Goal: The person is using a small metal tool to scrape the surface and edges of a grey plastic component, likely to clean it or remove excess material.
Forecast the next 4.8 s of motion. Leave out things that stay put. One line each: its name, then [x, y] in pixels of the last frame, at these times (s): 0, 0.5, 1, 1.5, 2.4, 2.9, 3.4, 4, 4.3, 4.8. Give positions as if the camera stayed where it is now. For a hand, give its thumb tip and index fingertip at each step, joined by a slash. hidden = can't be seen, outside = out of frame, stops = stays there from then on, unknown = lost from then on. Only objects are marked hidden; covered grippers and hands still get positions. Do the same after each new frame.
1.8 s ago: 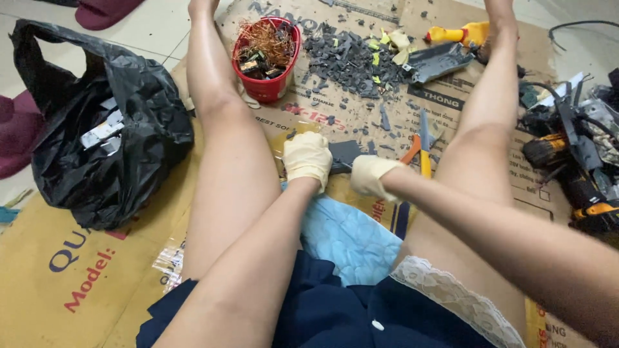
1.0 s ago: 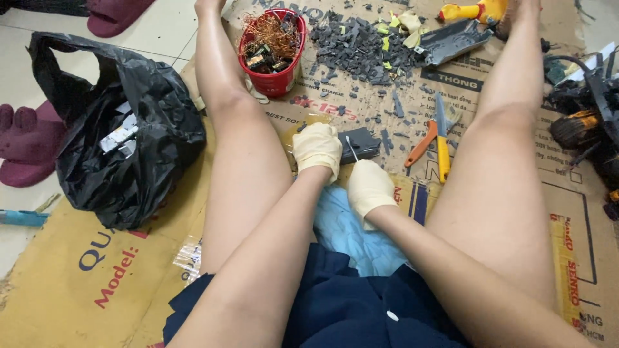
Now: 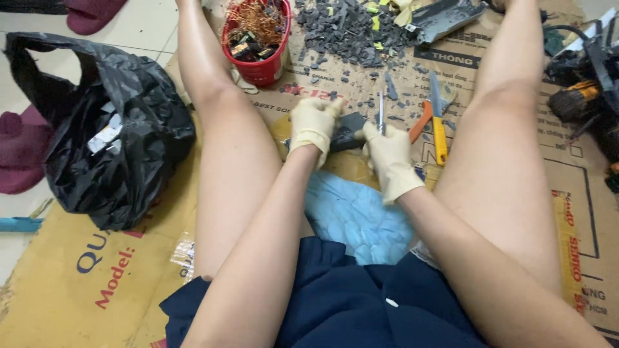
small metal scraping tool: [381, 116] [364, 112] [363, 111] [360, 113] [380, 124] [371, 144] [373, 146] [367, 143] stops
left hand: [347, 104]/[341, 110] [356, 135]/[358, 137] [357, 137]/[357, 138] [347, 148]/[352, 141] [340, 143]/[322, 127] [349, 144]/[325, 128] [350, 146]/[328, 128] [346, 149]/[329, 127] stops
right hand: [368, 125]/[363, 135] [355, 119]/[358, 138] [352, 121]/[358, 132] [351, 127]/[363, 135] [380, 122]/[378, 136] [386, 151]/[386, 146] [382, 154]/[388, 153] [376, 148]/[378, 151] [369, 157]/[376, 157] [371, 145]/[389, 146]

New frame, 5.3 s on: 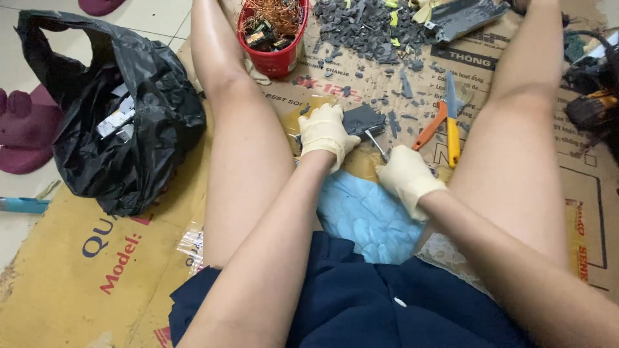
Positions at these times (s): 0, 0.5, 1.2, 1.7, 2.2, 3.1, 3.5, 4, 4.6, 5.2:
small metal scraping tool: [378, 147] [377, 145] [376, 139] [394, 120] [387, 139] [387, 141] [386, 141] [384, 141] [396, 133] [391, 137]
right hand: [371, 174]/[389, 170] [389, 159]/[393, 163] [371, 162]/[385, 167] [408, 128]/[406, 137] [393, 150]/[407, 165] [395, 155]/[404, 166] [390, 155]/[401, 165] [387, 140]/[403, 162] [407, 142]/[418, 153] [405, 136]/[424, 155]

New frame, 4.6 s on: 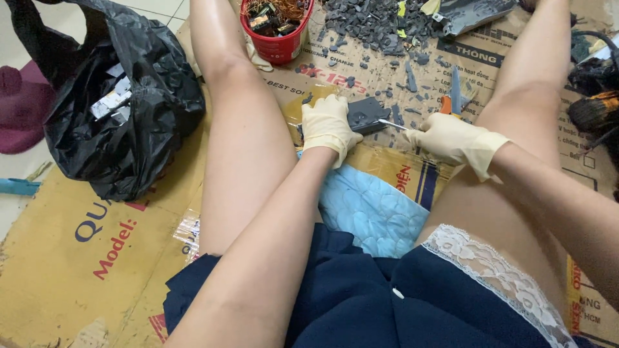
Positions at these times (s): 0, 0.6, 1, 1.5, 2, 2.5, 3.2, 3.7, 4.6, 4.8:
small metal scraping tool: [398, 126] [393, 129] [396, 126] [385, 130] [383, 140] [393, 128] [386, 128] [383, 141] [381, 136] [385, 132]
right hand: [408, 135]/[419, 146] [407, 128]/[425, 148] [405, 129]/[423, 144] [392, 134]/[408, 150] [377, 150]/[393, 160] [399, 134]/[419, 149] [396, 143]/[421, 146] [379, 151]/[397, 166] [391, 139]/[401, 156] [393, 133]/[415, 150]

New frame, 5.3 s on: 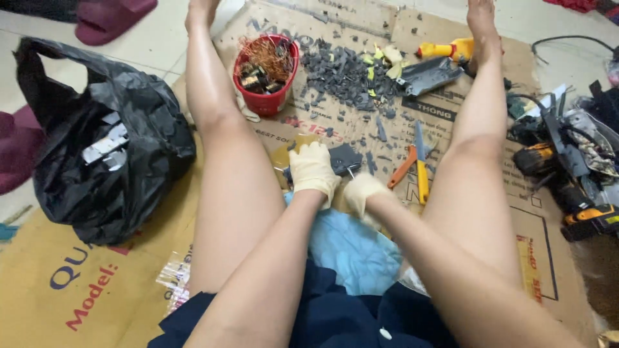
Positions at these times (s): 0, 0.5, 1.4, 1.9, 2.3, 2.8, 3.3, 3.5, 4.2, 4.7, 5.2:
small metal scraping tool: [352, 175] [354, 173] [354, 171] [353, 170] [352, 168] [353, 169] [351, 173] [351, 171] [372, 154] stops
left hand: [338, 175]/[322, 154] [343, 169]/[325, 149] [352, 154]/[349, 134] [340, 143]/[339, 147] [341, 121]/[341, 121] [344, 141]/[326, 124] [345, 158]/[327, 139] [345, 159]/[328, 140] [343, 165]/[323, 144] [344, 165]/[327, 149] [344, 165]/[327, 149]
right hand: [353, 164]/[366, 176] [348, 184]/[357, 195] [350, 179]/[357, 192] [348, 178]/[356, 192] [348, 177]/[356, 191] [349, 178]/[354, 193] [348, 180]/[354, 194] [348, 180]/[355, 193] [373, 161]/[378, 164] [386, 165]/[384, 160] [385, 159]/[386, 153]

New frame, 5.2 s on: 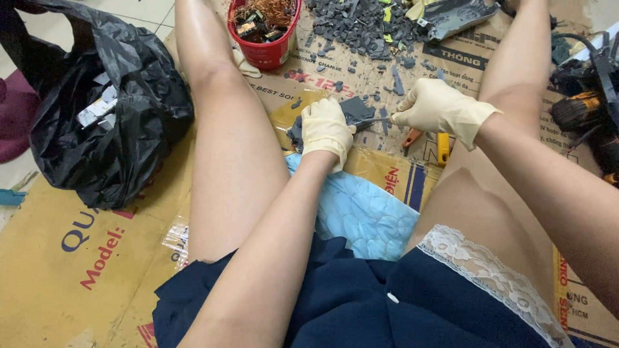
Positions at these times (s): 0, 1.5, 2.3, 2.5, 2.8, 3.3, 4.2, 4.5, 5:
left hand: [352, 131]/[333, 112] [350, 130]/[335, 116] [361, 123]/[362, 107] [361, 123]/[365, 110] [359, 121]/[362, 112] [363, 115]/[357, 115] [363, 117]/[356, 113] [362, 120]/[358, 102] [355, 101]/[352, 102]
right hand: [398, 123]/[399, 115] [385, 143]/[387, 133] [389, 133]/[389, 130] [389, 134]/[389, 126] [389, 135]/[392, 126] [389, 135]/[394, 127] [387, 138]/[393, 131] stops

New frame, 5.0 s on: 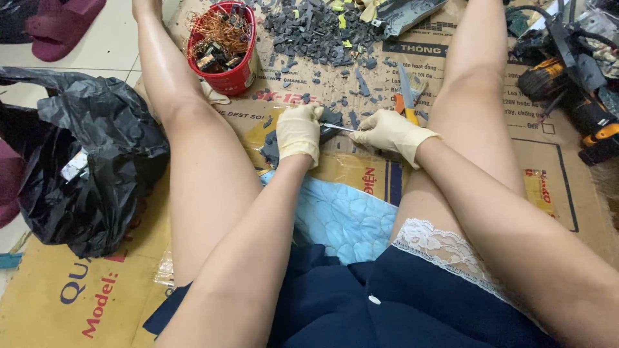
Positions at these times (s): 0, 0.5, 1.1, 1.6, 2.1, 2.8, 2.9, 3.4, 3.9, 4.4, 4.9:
small metal scraping tool: [343, 129] [342, 127] [343, 128] [344, 127] [343, 126] [344, 128] [341, 129] [357, 90] [343, 126] [337, 114] [330, 125]
left hand: [321, 109]/[319, 110] [285, 86]/[287, 91] [259, 91]/[272, 101] [273, 87]/[274, 97] [285, 92]/[285, 93] [342, 116]/[319, 120] [328, 72]/[308, 40] [309, 147]/[288, 129] [305, 150]/[289, 130] stops
right hand: [351, 140]/[358, 132] [352, 138]/[357, 133] [354, 139]/[359, 136] [352, 139]/[358, 133] [352, 141]/[357, 134] [349, 143]/[353, 137] [355, 138]/[357, 145] [368, 101]/[368, 99] [361, 132]/[359, 124] [352, 122]/[351, 116] [347, 131]/[347, 124]

